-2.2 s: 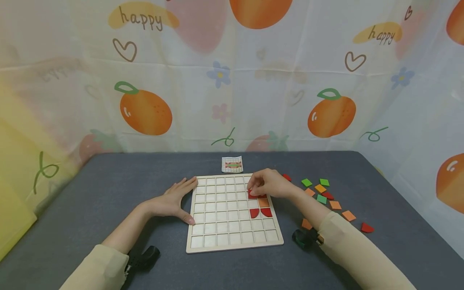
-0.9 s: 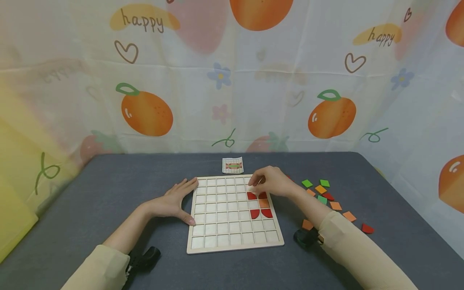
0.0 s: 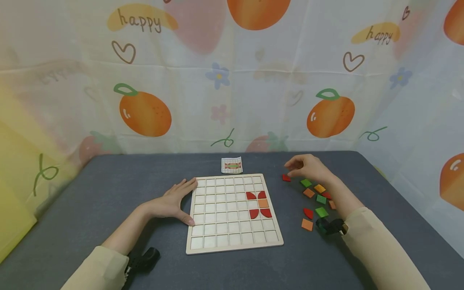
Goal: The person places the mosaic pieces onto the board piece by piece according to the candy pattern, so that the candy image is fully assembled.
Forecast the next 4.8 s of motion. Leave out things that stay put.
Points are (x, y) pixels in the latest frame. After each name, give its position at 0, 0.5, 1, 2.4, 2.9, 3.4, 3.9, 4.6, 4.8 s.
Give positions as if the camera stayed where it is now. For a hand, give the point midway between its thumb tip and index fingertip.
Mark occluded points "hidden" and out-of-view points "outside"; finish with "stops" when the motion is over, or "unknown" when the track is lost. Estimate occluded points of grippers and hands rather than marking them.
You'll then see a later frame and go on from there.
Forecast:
green square tile: (306, 183) (306, 183) (305, 182) (284, 178) (266, 183) (255, 190) (253, 201) stops
right hand: (282, 171) (294, 175) (298, 179) (279, 175) (261, 179) (250, 187) (247, 197) (246, 201) (245, 201)

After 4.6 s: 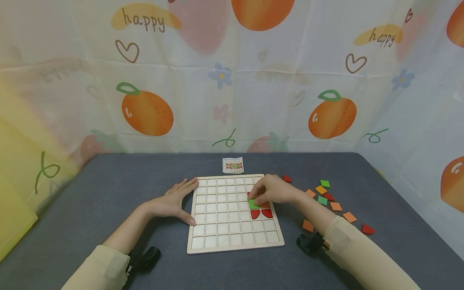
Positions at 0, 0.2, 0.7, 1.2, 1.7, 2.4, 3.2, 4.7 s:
green square tile: (325, 184) (325, 184) (325, 184) (325, 184) (325, 184) (325, 184) (325, 183) (308, 173)
right hand: (247, 201) (246, 201) (247, 203) (256, 186) (288, 168) (316, 176) (319, 182) (300, 171)

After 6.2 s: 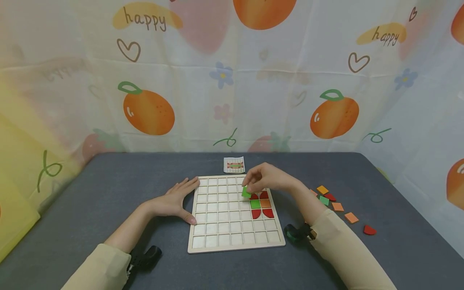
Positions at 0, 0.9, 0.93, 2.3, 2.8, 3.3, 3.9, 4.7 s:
green square tile: (246, 193) (244, 204) stops
right hand: (241, 188) (238, 200) (238, 201) (260, 185) (283, 183) (306, 185) (317, 193) (316, 200)

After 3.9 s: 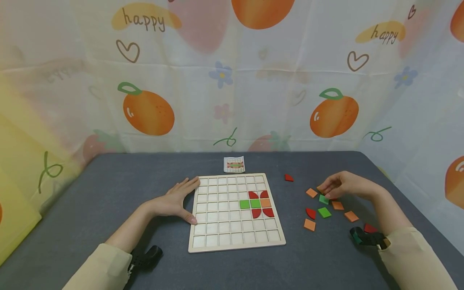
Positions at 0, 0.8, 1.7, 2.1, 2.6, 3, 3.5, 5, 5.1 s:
teal-green square tile: (324, 200) (323, 199) (321, 198) (314, 193) (292, 191) (275, 191) (254, 189) (234, 205) (234, 205)
right hand: (317, 192) (316, 199) (315, 198) (309, 193) (287, 190) (270, 190) (248, 185) (230, 202) (230, 202)

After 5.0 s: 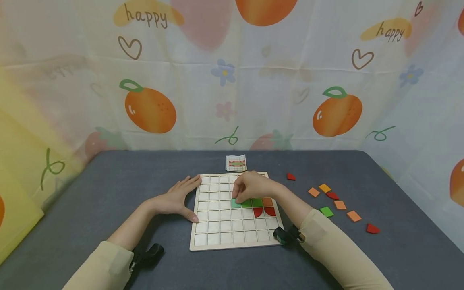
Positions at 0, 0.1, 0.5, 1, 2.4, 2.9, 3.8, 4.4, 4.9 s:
right hand: (231, 201) (231, 201) (230, 199) (233, 191) (295, 188) (313, 201) (319, 211) (318, 210) (315, 206)

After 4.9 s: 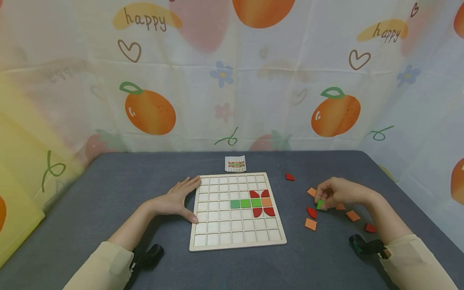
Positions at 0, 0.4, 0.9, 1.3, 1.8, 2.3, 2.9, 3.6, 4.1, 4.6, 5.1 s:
green square tile: (320, 205) (312, 202) (298, 199) (275, 197) (255, 198) (241, 197) (227, 198) (225, 202) stops
right hand: (314, 206) (306, 203) (290, 199) (270, 197) (249, 195) (234, 194) (222, 194) (220, 199) (220, 200) (219, 201) (228, 186)

